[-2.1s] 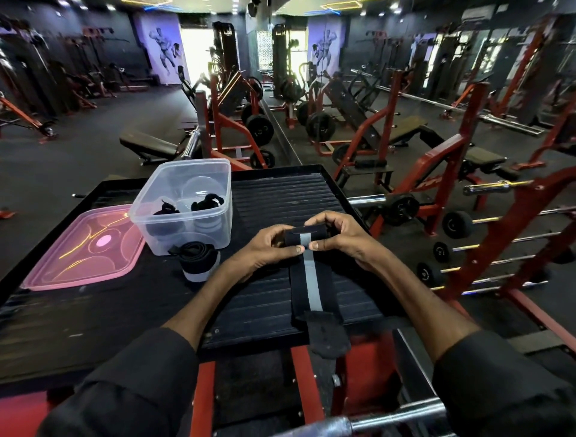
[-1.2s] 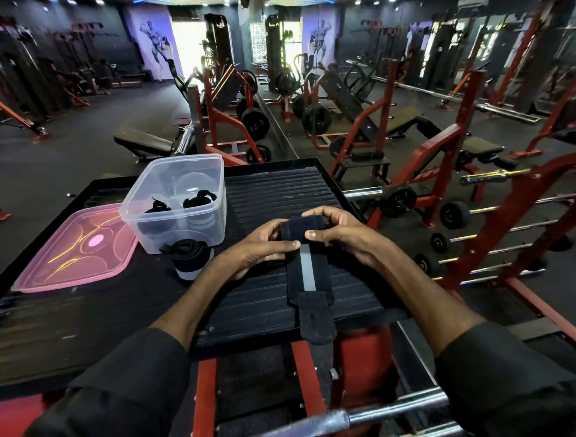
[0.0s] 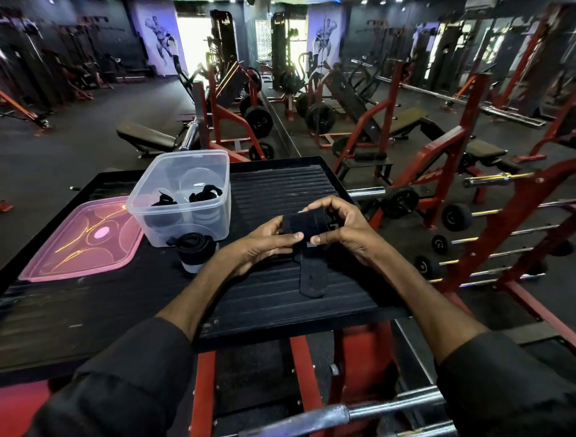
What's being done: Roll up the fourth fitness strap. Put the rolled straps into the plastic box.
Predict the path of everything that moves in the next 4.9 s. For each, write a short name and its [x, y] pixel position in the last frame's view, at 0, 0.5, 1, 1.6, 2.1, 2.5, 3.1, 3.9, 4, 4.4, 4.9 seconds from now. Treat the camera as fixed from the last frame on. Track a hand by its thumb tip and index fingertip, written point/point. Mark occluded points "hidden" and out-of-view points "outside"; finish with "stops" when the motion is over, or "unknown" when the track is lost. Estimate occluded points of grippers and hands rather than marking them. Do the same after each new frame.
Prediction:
black fitness strap with grey stripe: [307, 225] [311, 228] [309, 220] [308, 224] [306, 226] [295, 222] [240, 241] [177, 157] [168, 143] [182, 173] [227, 223]
black fitness strap with grey stripe: [195, 251] [195, 251] [195, 251] [195, 251] [195, 251] [195, 251] [195, 255] [121, 163] [117, 144] [155, 173] [177, 233]
left hand: [301, 237]/[303, 222] [309, 246]/[301, 216] [300, 230]/[304, 216] [310, 247]/[303, 209] [307, 245]/[299, 209] [291, 235]/[286, 202] [206, 274]/[192, 235] [152, 179]/[122, 149] [151, 160]/[122, 137] [177, 184]/[163, 169] [157, 178]/[157, 173]
right hand: [313, 246]/[311, 214] [320, 223]/[311, 206] [316, 236]/[315, 208] [315, 225]/[307, 216] [308, 231]/[308, 216] [296, 240]/[294, 211] [240, 259]/[234, 227] [184, 173]/[195, 139] [179, 162]/[192, 132] [198, 186]/[200, 167] [219, 173]/[228, 162]

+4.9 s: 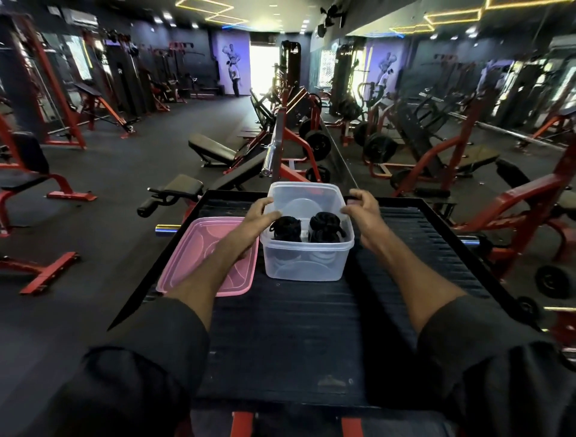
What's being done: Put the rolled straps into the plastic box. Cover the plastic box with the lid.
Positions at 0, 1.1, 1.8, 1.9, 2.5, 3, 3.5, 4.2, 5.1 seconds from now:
clear plastic box: [306, 234] [338, 288] [338, 301] stops
pink plastic lid: [212, 254] [212, 254] [211, 256] [212, 256] [203, 213] [300, 172] [335, 232] [328, 241] [327, 251]
left hand: [285, 210]/[278, 203] [307, 251]/[302, 240] [129, 277]/[131, 262] [121, 280]/[123, 264] [148, 210]/[140, 193] [259, 169]/[265, 169] [311, 231]/[297, 217] [309, 230]/[297, 219] [321, 234]/[308, 212]
right hand: [339, 211]/[344, 200] [358, 270]/[369, 247] [221, 297]/[219, 284] [223, 295]/[219, 285] [239, 143]/[227, 144] [346, 160]/[350, 124] [365, 220]/[365, 200] [350, 220]/[357, 206] [347, 226]/[354, 207]

